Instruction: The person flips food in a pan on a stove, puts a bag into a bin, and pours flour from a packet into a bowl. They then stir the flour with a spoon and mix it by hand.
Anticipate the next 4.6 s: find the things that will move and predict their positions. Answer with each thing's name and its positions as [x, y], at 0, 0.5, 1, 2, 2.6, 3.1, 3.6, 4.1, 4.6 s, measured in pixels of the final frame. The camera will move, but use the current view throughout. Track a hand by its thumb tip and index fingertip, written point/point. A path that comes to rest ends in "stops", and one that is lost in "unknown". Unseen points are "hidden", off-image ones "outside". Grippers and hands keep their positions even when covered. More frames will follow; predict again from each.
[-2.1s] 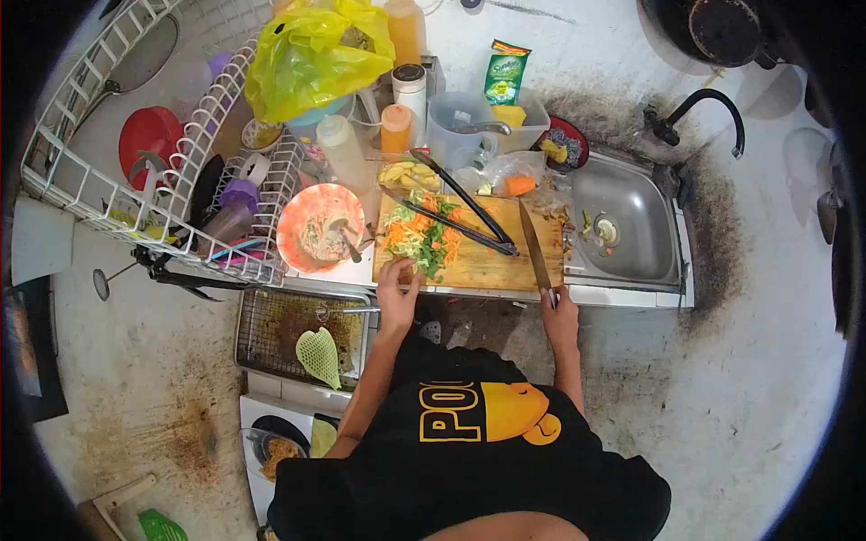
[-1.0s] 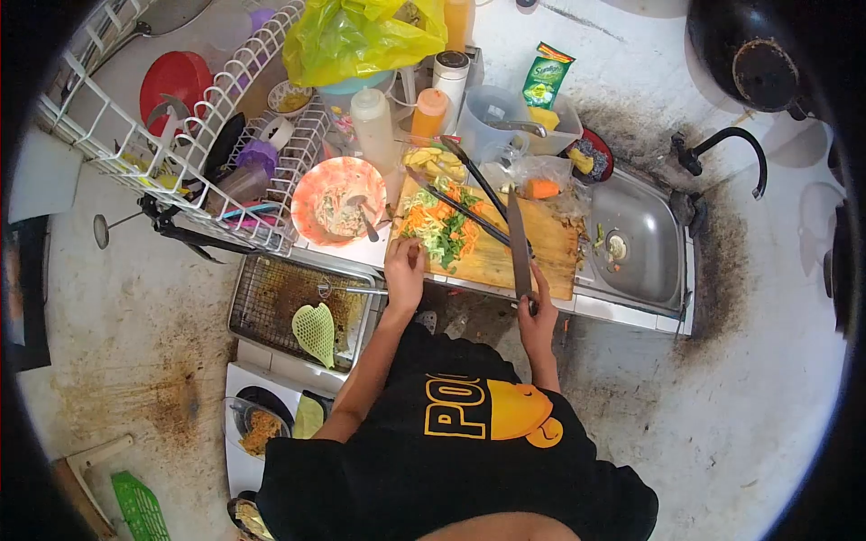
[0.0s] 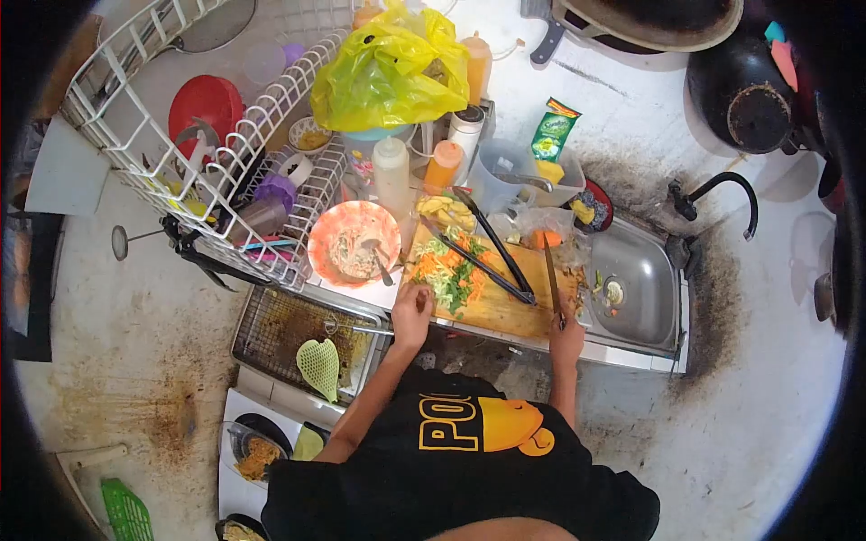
large kitchen knife: [553, 284] [550, 284] [546, 282] [540, 273] [550, 282] stops
left hand: [427, 295]/[426, 289] [432, 291]/[430, 288] [428, 287]/[428, 292] [468, 295]/[471, 301] [490, 378]/[490, 378] [499, 390]/[494, 387] [495, 396]/[472, 389] [457, 447]/[446, 447] [472, 495]/[470, 497]
right hand: [557, 315]/[565, 288] [557, 317]/[562, 292] [553, 317]/[560, 284] [557, 313]/[585, 276] [576, 305]/[582, 274] [547, 355]/[553, 354] [561, 338]/[556, 330] [526, 396]/[519, 391] [485, 396]/[478, 395]

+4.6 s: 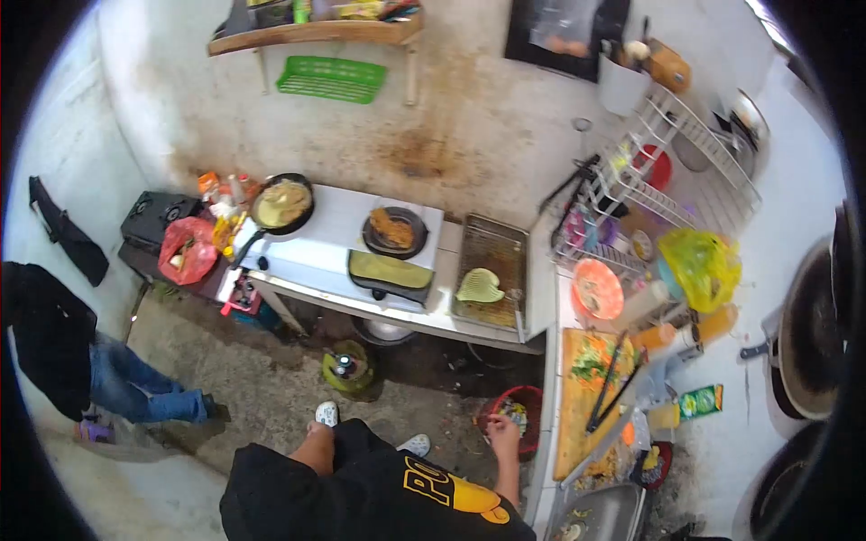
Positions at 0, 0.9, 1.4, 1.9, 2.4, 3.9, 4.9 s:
black frying pan with fritters: [281, 204] [281, 204] [281, 204] [281, 204] [281, 204] [269, 232] [311, 281]
black stove knob: [262, 262] [262, 262] [265, 263] [279, 278] hidden [268, 266] [268, 266]
left hand: [336, 436]/[330, 435] [193, 389]/[199, 392] [233, 257]/[231, 240] [237, 254]/[243, 239] [234, 262]/[242, 242] [188, 286]/[198, 280] [259, 285]/[262, 289]
right hand: [491, 424]/[490, 417] [267, 270]/[258, 275] [266, 269]/[263, 266] [280, 284]/[277, 282] [278, 275]/[279, 281] [225, 271]/[222, 284] [244, 331]/[239, 341]

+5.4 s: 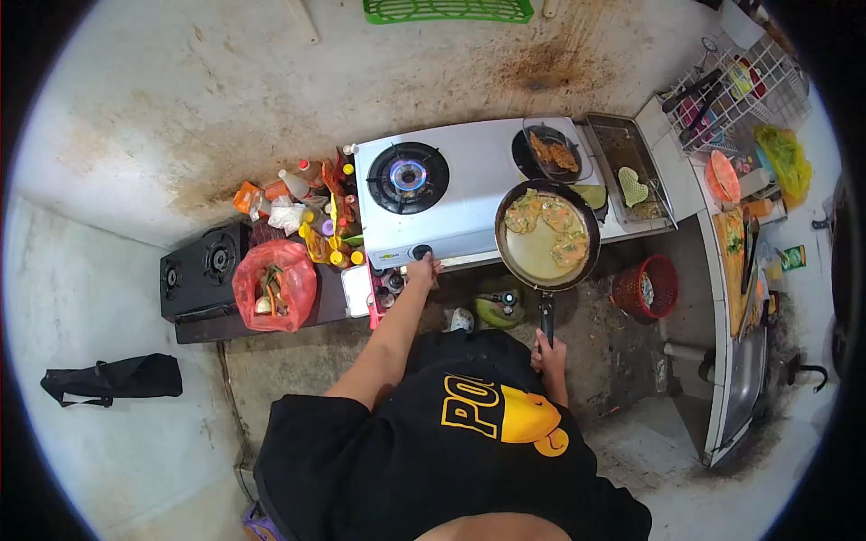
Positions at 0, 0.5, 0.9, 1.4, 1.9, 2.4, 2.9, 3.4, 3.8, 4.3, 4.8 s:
black frying pan with fritters: [547, 235] [532, 225] [531, 224] [526, 224] [522, 222] [522, 221] [521, 222] [520, 223] [484, 205] [402, 171] [401, 170]
left hand: [429, 252]/[432, 259] [428, 252]/[431, 260] [429, 253]/[429, 265] [430, 254]/[429, 264] [431, 255]/[427, 269] [431, 258]/[421, 266] [431, 257]/[419, 265] [431, 258]/[419, 266] [411, 283]/[412, 296] [367, 406]/[371, 412] [358, 389]/[363, 391]
right hand: [539, 330]/[539, 344] [537, 316]/[540, 330] [537, 314]/[541, 329] [537, 314]/[541, 328] [536, 309]/[539, 323] [536, 308]/[541, 322] [537, 308]/[540, 322] [536, 308]/[541, 321] [511, 291]/[518, 302] [441, 244]/[451, 253] [432, 238]/[442, 248]

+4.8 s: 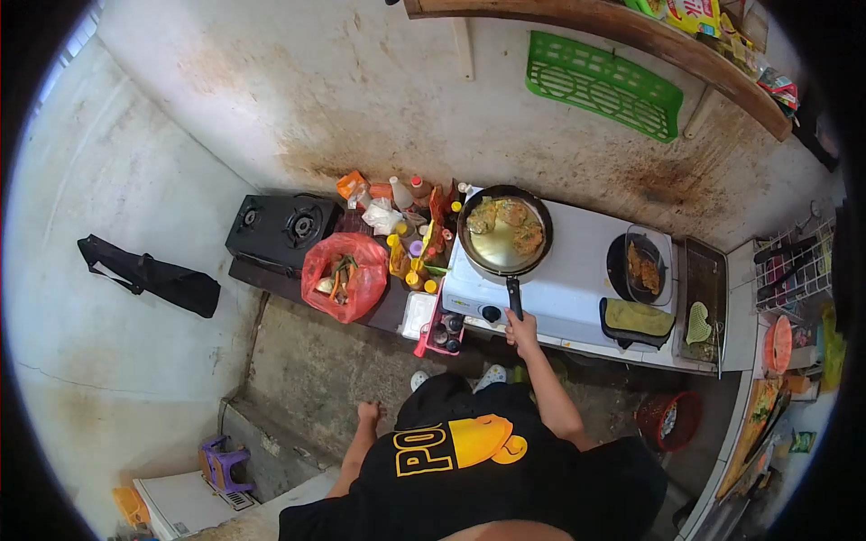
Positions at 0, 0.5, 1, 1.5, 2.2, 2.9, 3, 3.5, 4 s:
left hand: [377, 400]/[381, 403] [391, 376]/[392, 379] [377, 380]/[377, 385] [340, 357]/[341, 362] [341, 315]/[337, 310] [336, 309]/[337, 297] [325, 311]/[325, 298] stops
right hand: [506, 308]/[510, 320] [513, 309]/[509, 320] [529, 319]/[536, 324] [443, 292]/[447, 305] [340, 323]/[343, 317] [353, 252]/[360, 246] [351, 245]/[359, 241] [345, 236]/[352, 236] [353, 237]/[355, 240]

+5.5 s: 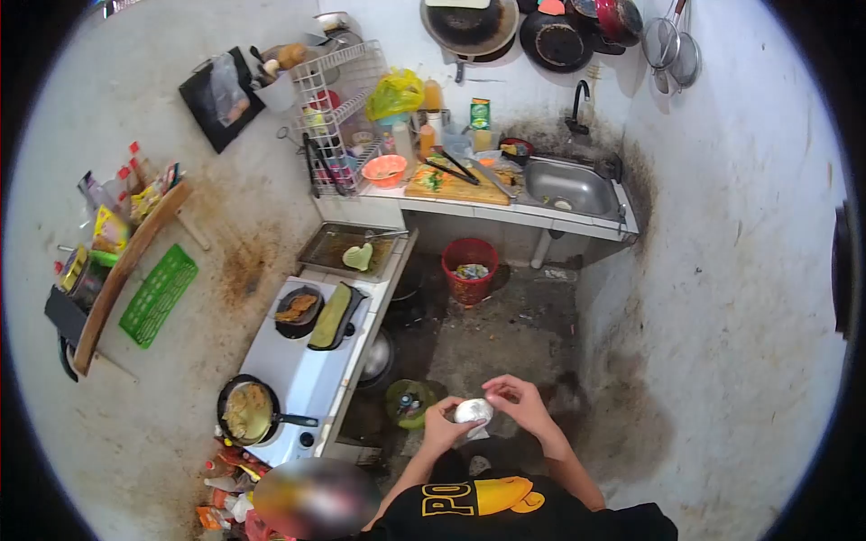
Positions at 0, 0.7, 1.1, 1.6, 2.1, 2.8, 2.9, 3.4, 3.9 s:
clear packet of white flour: [472, 414] [484, 237] [484, 174] [478, 160] [475, 164] [458, 160] [457, 157] [463, 160] [468, 156]
left hand: [479, 421]/[469, 406] [492, 245]/[484, 237] [488, 171]/[484, 167] [478, 161]/[475, 160] [471, 158]/[470, 159] [454, 150]/[451, 149] [457, 145]/[455, 145] [460, 149]/[458, 148] [465, 147]/[464, 137]
right hand: [491, 397]/[488, 388] [492, 230]/[493, 227] [488, 165]/[487, 163] [482, 152]/[480, 148] [475, 172]/[477, 160] [457, 164]/[458, 168] [456, 166]/[458, 168] [462, 170]/[466, 169] [470, 164]/[471, 165]

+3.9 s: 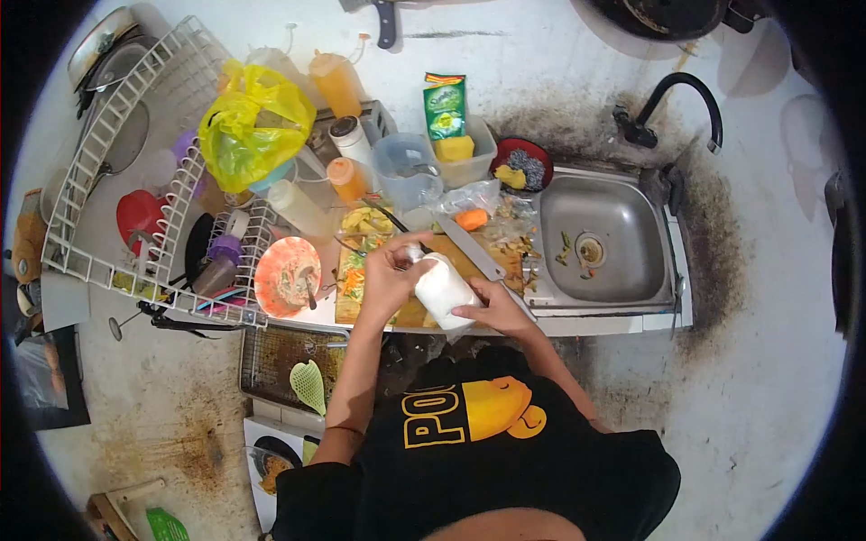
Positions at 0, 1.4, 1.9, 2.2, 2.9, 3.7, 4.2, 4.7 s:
large kitchen knife: [487, 266] [487, 266] [558, 266] [563, 263] [572, 321] [567, 326] [547, 315] [540, 303]
clear packet of white flour: [444, 291] [505, 299] [520, 300] [524, 290] [510, 292] [504, 288] [506, 289] [503, 273]
left hand: [435, 271]/[429, 237] [484, 292]/[484, 231] [506, 293]/[528, 238] [509, 276]/[522, 235] [505, 274]/[501, 245] [501, 261]/[493, 258] [501, 259]/[492, 254] [493, 252]/[491, 248]
right hand: [451, 316]/[452, 290] [529, 314]/[534, 295] [574, 321]/[585, 306] [577, 322]/[589, 309] [602, 365]/[614, 357] [597, 371]/[607, 362] [579, 366]/[589, 353] [568, 351]/[580, 338]

